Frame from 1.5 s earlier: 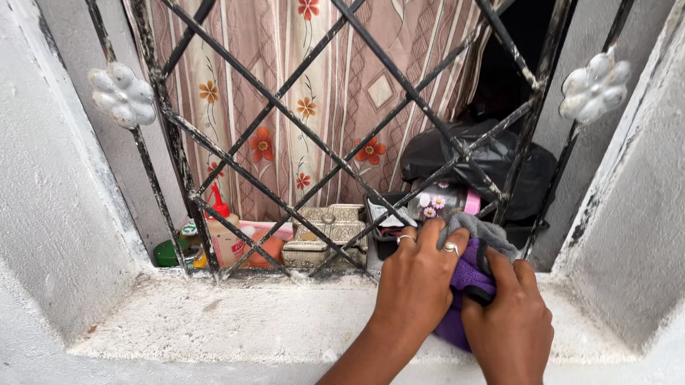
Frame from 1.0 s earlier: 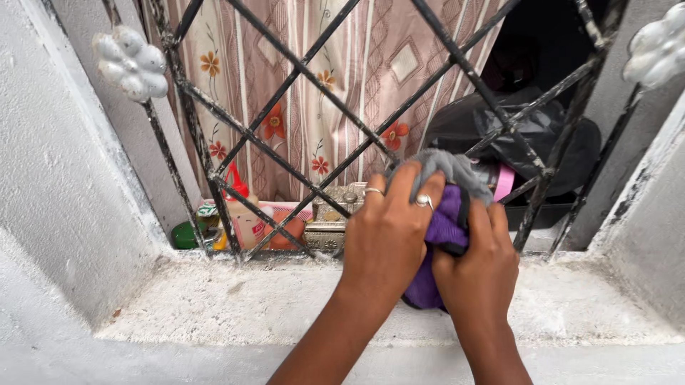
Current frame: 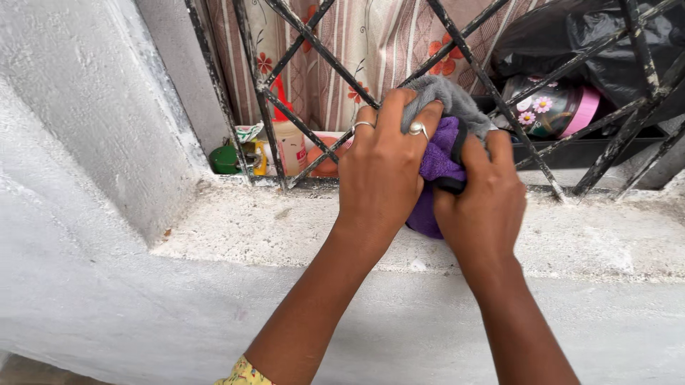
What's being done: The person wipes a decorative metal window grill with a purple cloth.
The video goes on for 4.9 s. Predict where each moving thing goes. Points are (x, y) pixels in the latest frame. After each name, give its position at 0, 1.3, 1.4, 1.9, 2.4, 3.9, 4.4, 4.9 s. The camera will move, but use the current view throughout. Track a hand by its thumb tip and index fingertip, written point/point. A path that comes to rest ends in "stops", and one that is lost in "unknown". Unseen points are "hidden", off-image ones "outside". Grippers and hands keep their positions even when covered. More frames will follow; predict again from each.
purple and grey cloth: (441, 150) (348, 124) (353, 143) (329, 102) (346, 180) (401, 204) (425, 204) (385, 171)
left hand: (407, 146)/(435, 105) (314, 135)/(315, 72) (321, 151)/(326, 90) (300, 120)/(287, 35) (309, 184)/(318, 125) (369, 211)/(385, 154) (401, 204)/(416, 152) (355, 176)/(365, 111)
right hand: (448, 183)/(460, 140) (373, 147)/(356, 63) (376, 167)/(363, 92) (362, 126)/(336, 31) (370, 210)/(350, 123) (419, 233)/(413, 166) (446, 231)/(440, 172) (407, 198)/(392, 128)

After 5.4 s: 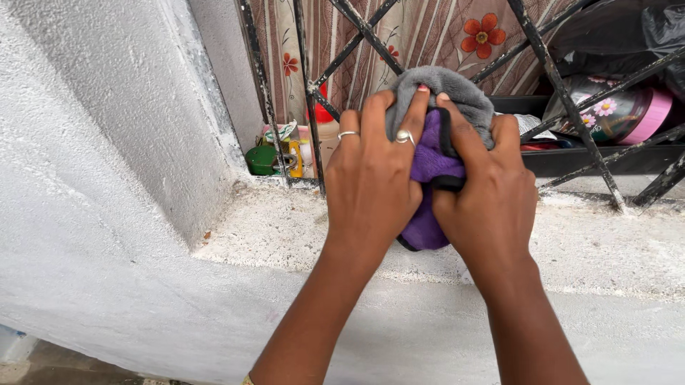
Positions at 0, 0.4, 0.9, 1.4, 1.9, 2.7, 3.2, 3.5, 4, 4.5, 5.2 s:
purple and grey cloth: (435, 155) (464, 194) (461, 198) (439, 176) (430, 161) (445, 170) (414, 197) (405, 204) (396, 184) (374, 210) (360, 197)
left hand: (397, 160)/(422, 91) (431, 196)/(464, 140) (429, 201)/(460, 142) (401, 180)/(434, 121) (392, 163)/(430, 102) (414, 168)/(446, 109) (381, 208)/(403, 138) (373, 216)/(387, 147) (369, 187)/(379, 121) (347, 221)/(349, 151) (333, 210)/(330, 134)
right hand: (452, 183)/(445, 103) (482, 221)/(479, 157) (478, 223)/(476, 165) (454, 206)/(456, 150) (445, 188)/(450, 126) (464, 193)/(461, 128) (435, 232)/(429, 150) (426, 233)/(412, 158) (423, 214)/(407, 130) (400, 241)/(379, 167) (386, 221)/(366, 144)

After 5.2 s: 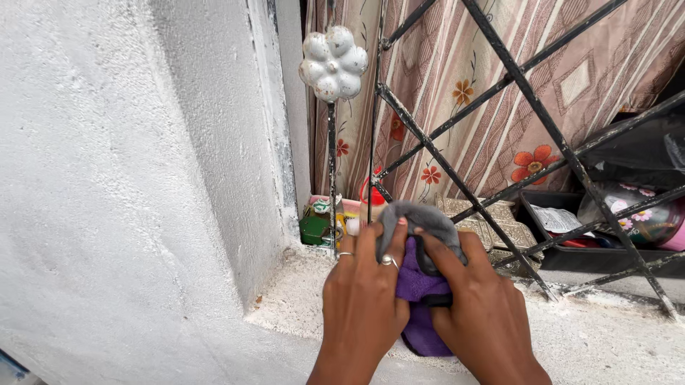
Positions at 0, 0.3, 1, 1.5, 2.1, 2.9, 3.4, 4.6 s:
purple and grey cloth: (417, 275) (392, 243) (385, 219) (420, 176) (427, 192) (431, 146) (401, 102) outside
left hand: (392, 284)/(398, 219) (368, 242)/(370, 186) (357, 226)/(365, 165) (391, 181)/(387, 109) (396, 203)/(400, 127) (397, 151)/(399, 55) (372, 105)/(377, 8) outside
right hand: (439, 299)/(425, 228) (413, 260)/(395, 200) (405, 237)/(386, 175) (444, 193)/(426, 120) (452, 210)/(426, 135) (470, 167)/(434, 79) (447, 119)/(416, 34) outside

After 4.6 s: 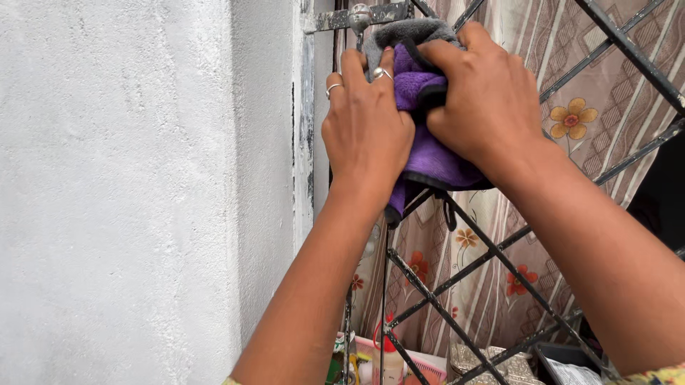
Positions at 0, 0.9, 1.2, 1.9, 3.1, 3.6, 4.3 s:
purple and grey cloth: (420, 115) (422, 93) (435, 112) (480, 50) outside outside outside
left hand: (389, 107)/(388, 48) (393, 76)/(384, 41) (399, 82)/(390, 36) outside outside outside outside
right hand: (440, 106)/(419, 53) (450, 67)/(420, 17) (467, 72)/(421, 26) (525, 9)/outside outside outside outside

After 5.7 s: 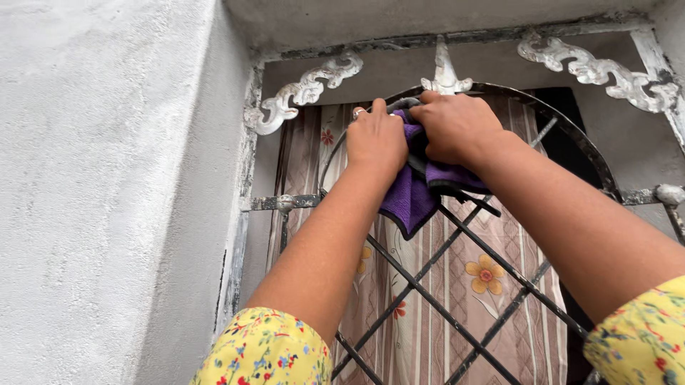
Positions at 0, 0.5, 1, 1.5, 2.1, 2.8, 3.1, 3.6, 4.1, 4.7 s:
purple and grey cloth: (415, 163) (381, 154) (368, 161) (374, 241) (405, 174) (421, 207) (415, 181) (418, 201) (409, 191) (421, 198)
left hand: (392, 135)/(389, 130) (359, 128)/(354, 119) (351, 137)/(340, 122) (355, 205)/(348, 192) (387, 150)/(377, 136) (399, 168)/(391, 154) (393, 143)/(386, 139) (393, 156)/(389, 152) (390, 138)/(387, 136) (392, 177)/(407, 145)
right hand: (432, 145)/(414, 120) (402, 134)/(390, 102) (387, 144)/(370, 111) (395, 212)/(373, 186) (421, 152)/(403, 123) (445, 172)/(420, 145) (424, 155)/(411, 122) (437, 175)/(422, 153) (431, 176)/(428, 154) (420, 190)/(427, 183)

